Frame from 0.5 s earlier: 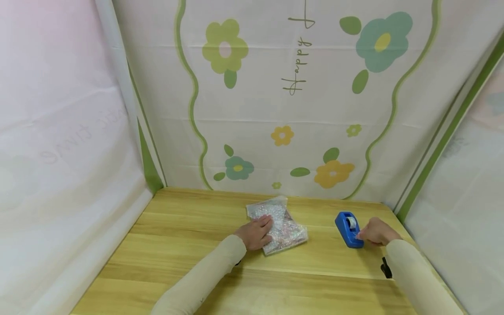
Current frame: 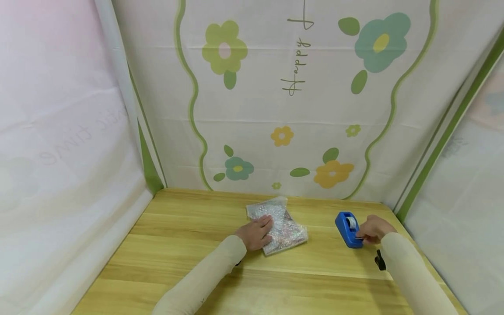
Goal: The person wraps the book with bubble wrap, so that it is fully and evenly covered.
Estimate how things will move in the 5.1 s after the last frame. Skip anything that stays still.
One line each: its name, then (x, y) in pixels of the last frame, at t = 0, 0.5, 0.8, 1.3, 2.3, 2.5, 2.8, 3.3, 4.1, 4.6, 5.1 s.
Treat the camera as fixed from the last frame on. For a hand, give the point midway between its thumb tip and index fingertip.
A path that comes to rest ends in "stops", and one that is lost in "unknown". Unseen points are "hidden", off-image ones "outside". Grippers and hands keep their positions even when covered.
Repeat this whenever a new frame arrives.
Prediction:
right hand: (366, 230) (363, 237) (362, 237) (363, 236) (362, 243) (365, 246) (368, 251) (370, 261) (370, 260) (373, 258) (377, 260)

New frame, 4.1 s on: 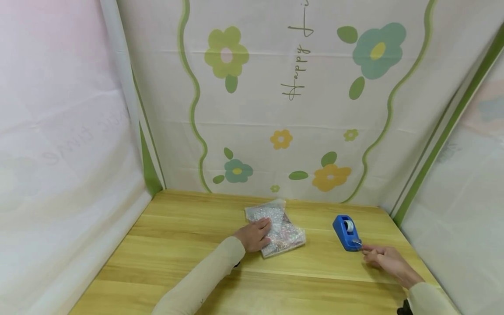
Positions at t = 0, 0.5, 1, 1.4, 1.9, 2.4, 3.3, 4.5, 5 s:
strip of clear tape: (359, 245) (361, 246) (362, 250) (344, 234) (299, 231) (278, 227) stops
right hand: (367, 262) (370, 261) (374, 263) (354, 248) (307, 237) (283, 230) stops

